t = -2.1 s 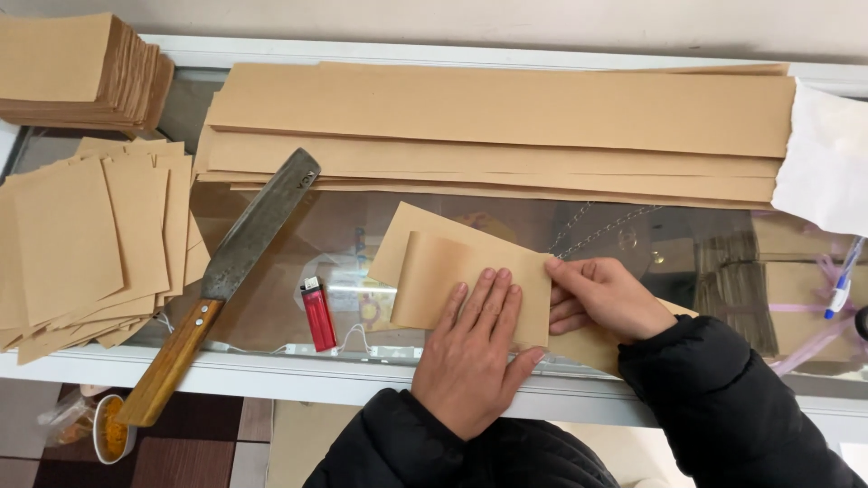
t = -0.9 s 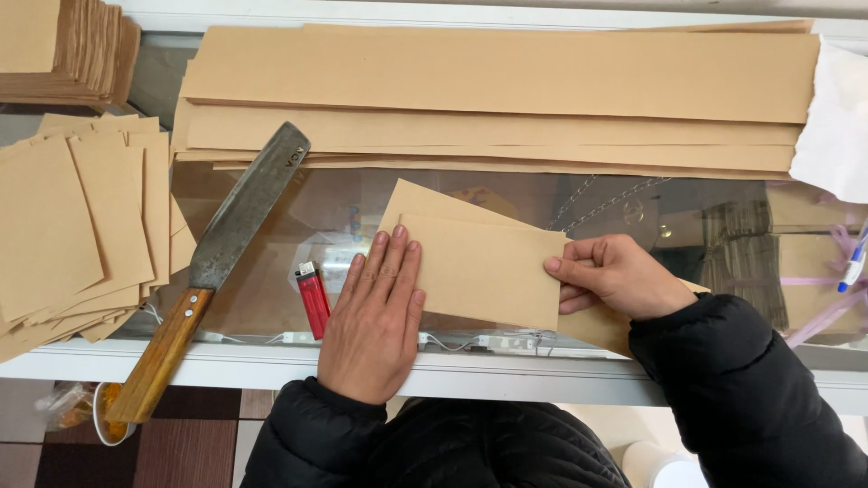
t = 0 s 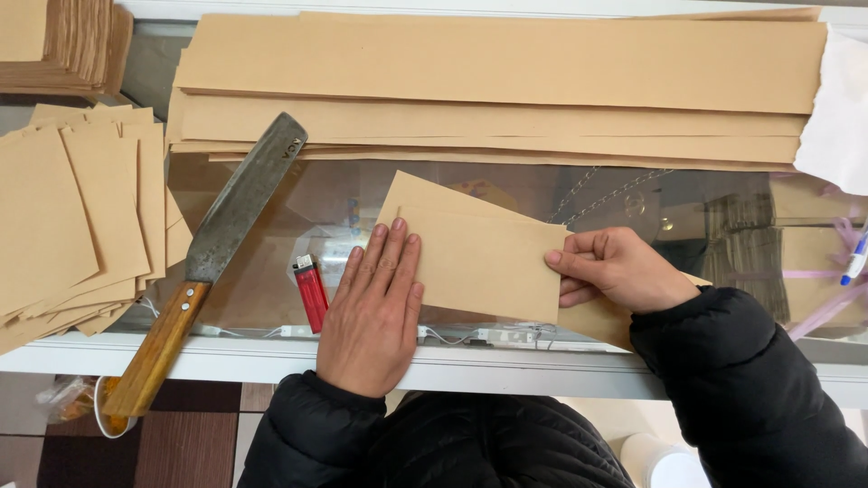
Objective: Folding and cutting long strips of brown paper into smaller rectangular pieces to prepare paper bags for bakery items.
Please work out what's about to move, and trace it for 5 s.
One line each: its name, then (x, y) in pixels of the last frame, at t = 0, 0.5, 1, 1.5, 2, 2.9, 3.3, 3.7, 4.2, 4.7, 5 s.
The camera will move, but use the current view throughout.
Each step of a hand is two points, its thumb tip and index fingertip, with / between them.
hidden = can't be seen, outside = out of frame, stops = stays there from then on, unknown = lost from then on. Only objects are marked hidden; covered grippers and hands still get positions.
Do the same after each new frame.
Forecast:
red lighter: (311, 294) (311, 294) (311, 294) (311, 294) (329, 278) (385, 215) (386, 187) (385, 252) (377, 302) (337, 302) (337, 303)
folded brown paper piece: (475, 267) (474, 267) (479, 262) (451, 237) (455, 246) (470, 245) (470, 245) (471, 246) (465, 249) (468, 247) (466, 242)
left hand: (418, 288)/(416, 236) (419, 288)/(415, 236) (431, 290)/(419, 241) (422, 286)/(409, 232) (342, 292)/(304, 245) (386, 229)/(391, 208) (387, 198)/(389, 177) (386, 263)/(391, 241) (376, 316)/(384, 284) (337, 308)/(317, 256) (384, 300)/(365, 260)
right hand: (547, 259)/(554, 278) (546, 257)/(554, 278) (555, 245)/(564, 256) (436, 280)/(433, 258) (423, 296)/(418, 258) (410, 301)/(407, 260) (413, 300)/(410, 262) (417, 298)/(414, 258) (422, 295)/(418, 253) (465, 283)/(491, 203) (462, 279)/(491, 214)

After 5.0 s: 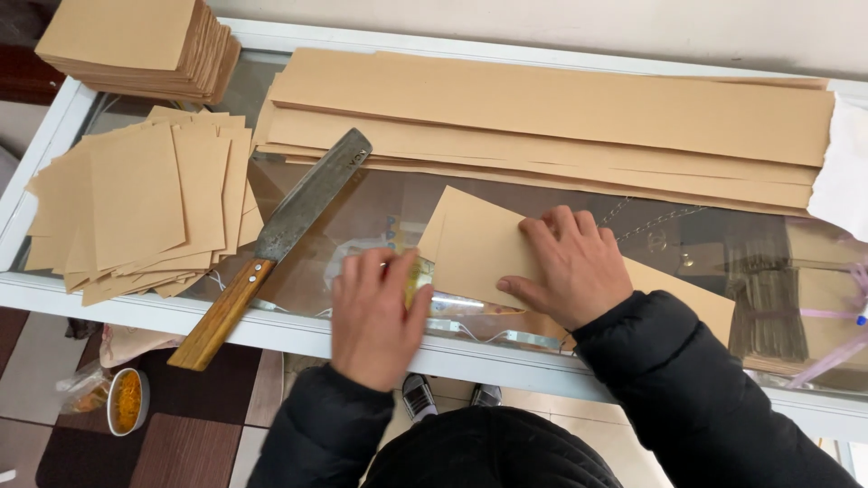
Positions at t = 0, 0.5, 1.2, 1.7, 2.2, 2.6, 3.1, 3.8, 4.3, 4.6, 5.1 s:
large knife with wooden handle: (274, 245) (274, 245) (274, 245) (274, 245) (274, 245) (272, 243) (338, 262) (350, 268) (413, 260) (413, 259) (359, 273)
folded brown paper piece: (502, 253) (495, 262) (499, 264) (498, 273) (478, 280) (520, 263) (566, 256) (561, 259) (511, 280) (517, 282) (550, 275)
left hand: (427, 294)/(414, 256) (459, 275)/(422, 266) (478, 273)/(436, 222) (434, 249)/(432, 244) (344, 250)/(328, 228) (284, 276)/(243, 242) (333, 299)/(307, 266) (346, 304)/(322, 270) (422, 291)/(392, 256) (419, 290)/(389, 254) (360, 310)/(328, 270)
right hand: (496, 286)/(526, 231) (495, 321)/(512, 257) (503, 323)/(518, 254) (514, 288)/(529, 288) (470, 296)/(486, 305) (510, 255)/(513, 271) (575, 251)/(562, 269) (567, 259)/(566, 276) (510, 285)/(504, 297) (517, 287)/(509, 297) (553, 279)/(550, 295)

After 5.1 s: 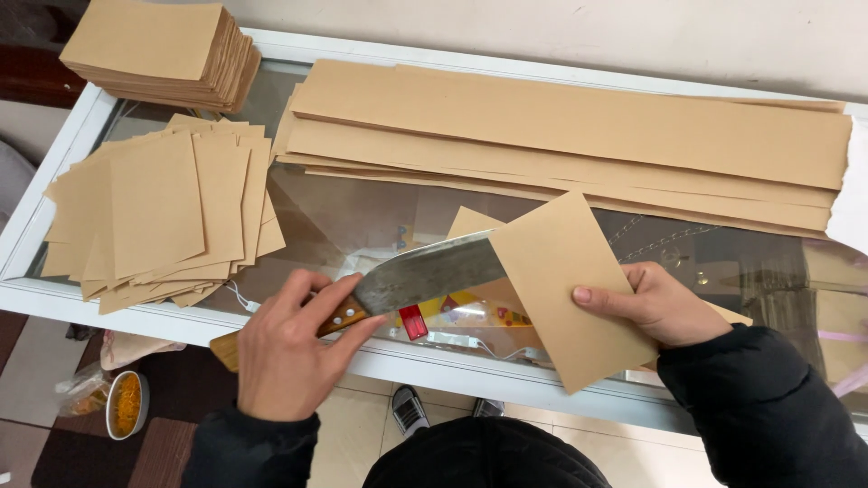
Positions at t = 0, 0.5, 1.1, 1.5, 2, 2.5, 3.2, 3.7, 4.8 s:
large knife with wooden handle: (387, 286) (436, 279) (388, 294) (437, 292) (386, 299) (435, 294) (432, 298) (406, 293) (322, 256)
folded brown paper piece: (572, 290) (531, 301) (566, 299) (533, 317) (573, 313) (535, 333) (540, 339) (540, 338) (468, 254)
left hand: (385, 323)/(353, 281) (442, 308)/(413, 272) (389, 327)/(359, 287) (444, 321)/(413, 280) (386, 331)/(357, 291) (439, 324)/(412, 283) (433, 330)/(408, 284) (403, 323)/(380, 278) (390, 303)/(340, 243)
right hand: (576, 294)/(571, 310) (536, 308)/(530, 320) (569, 305)/(561, 314) (536, 325)/(521, 328) (576, 320)/(567, 330) (540, 338)/(525, 336) (541, 343)/(532, 345) (546, 344)/(536, 350) (467, 250)/(447, 254)

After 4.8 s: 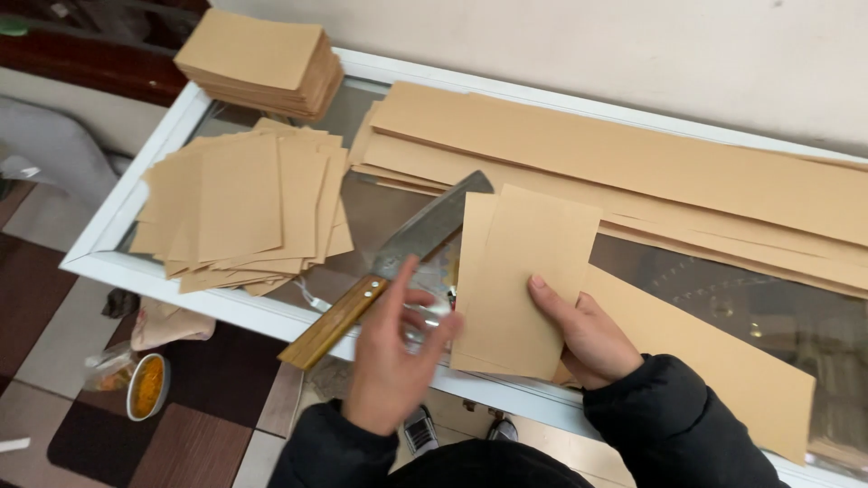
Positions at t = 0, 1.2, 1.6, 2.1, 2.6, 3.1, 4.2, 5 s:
red lighter: hidden (461, 322) (432, 299) stops
folded brown paper piece: (522, 282) (259, 207) stops
brown paper strip: (658, 342) (613, 320) (631, 324) (652, 329) (674, 332) (629, 318) (576, 296) (575, 304)
left hand: (458, 320)/(412, 257) (467, 335)/(462, 325) (465, 327)/(454, 310) (532, 307)/(494, 289) (534, 290)/(493, 266) (547, 297)/(535, 297) (554, 331)/(577, 277) (621, 368)/(603, 306)
right hand: (536, 278)/(509, 279) (581, 326)/(612, 269) (579, 325)/(607, 277) (579, 351)/(596, 296) (583, 358)/(603, 309) (550, 354)/(566, 300) (627, 316)/(630, 337) (616, 322)/(624, 337)

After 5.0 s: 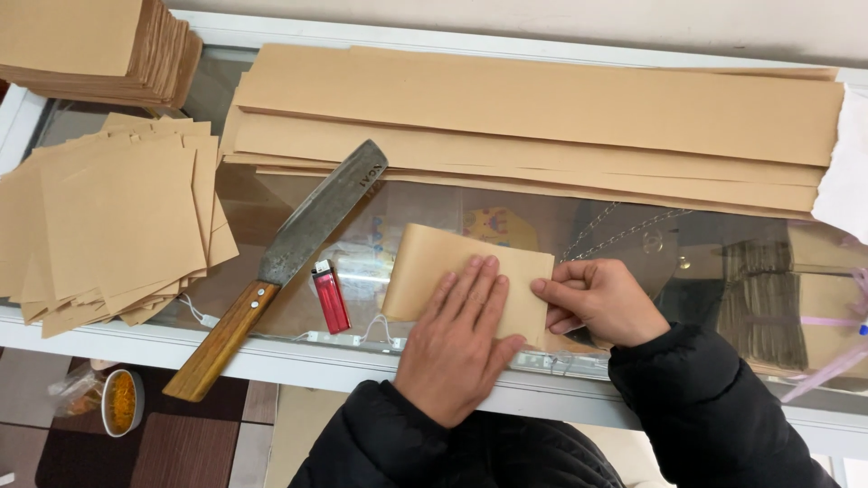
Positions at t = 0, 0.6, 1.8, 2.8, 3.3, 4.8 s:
red lighter: (330, 297) (330, 297) (330, 297) (330, 297) (330, 297) (452, 225)
brown paper strip: (471, 281) (471, 286) (471, 288) (515, 291) (522, 288) (525, 286)
left hand: (525, 341)/(506, 275) (415, 305)/(413, 252) (417, 304)/(416, 258) (489, 320)/(476, 262) (457, 323)/(442, 260) (446, 238)/(447, 224)
right hand: (533, 283)/(544, 297) (540, 287)/(550, 300) (542, 293)/(543, 300) (520, 292)/(524, 278) (489, 307)/(491, 289) (464, 330)/(458, 289)

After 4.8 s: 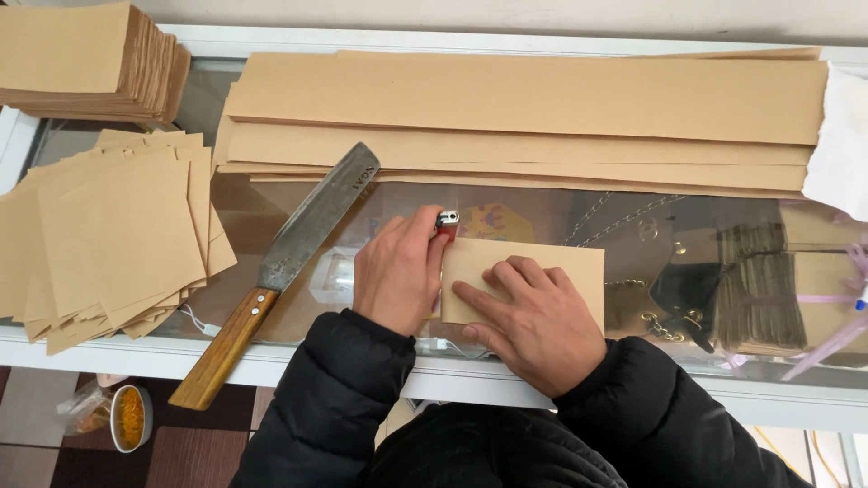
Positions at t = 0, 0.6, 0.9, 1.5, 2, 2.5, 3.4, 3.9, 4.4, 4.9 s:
large knife with wooden handle: (277, 272) (277, 272) (277, 272) (277, 272) (277, 272) (277, 272) (277, 272) (277, 275) (357, 285) (363, 282)
red lighter: (446, 226) (441, 261) (439, 297) (394, 315) (378, 305) (386, 325) stops
brown paper strip: (522, 283) (521, 283) (523, 284) (520, 290) (520, 287) (504, 291) (517, 274) (571, 239) (595, 231) (589, 236)
left hand: (441, 240)/(441, 226) (442, 273)/(442, 256) (434, 310)/(442, 294) (405, 325)/(394, 270) (379, 313)/(346, 259) (450, 300)/(411, 242) (380, 285)/(363, 248) (285, 309)/(244, 270) (354, 326)/(323, 291) (361, 320)/(330, 286)
right hand: (464, 330)/(456, 290) (465, 326)/(461, 288) (465, 325)/(462, 288) (498, 314)/(493, 265) (554, 303)/(580, 241) (554, 292)/(559, 279) (532, 294)/(525, 299) (585, 248)/(576, 259) (608, 237)/(596, 255) (604, 243)/(595, 260)

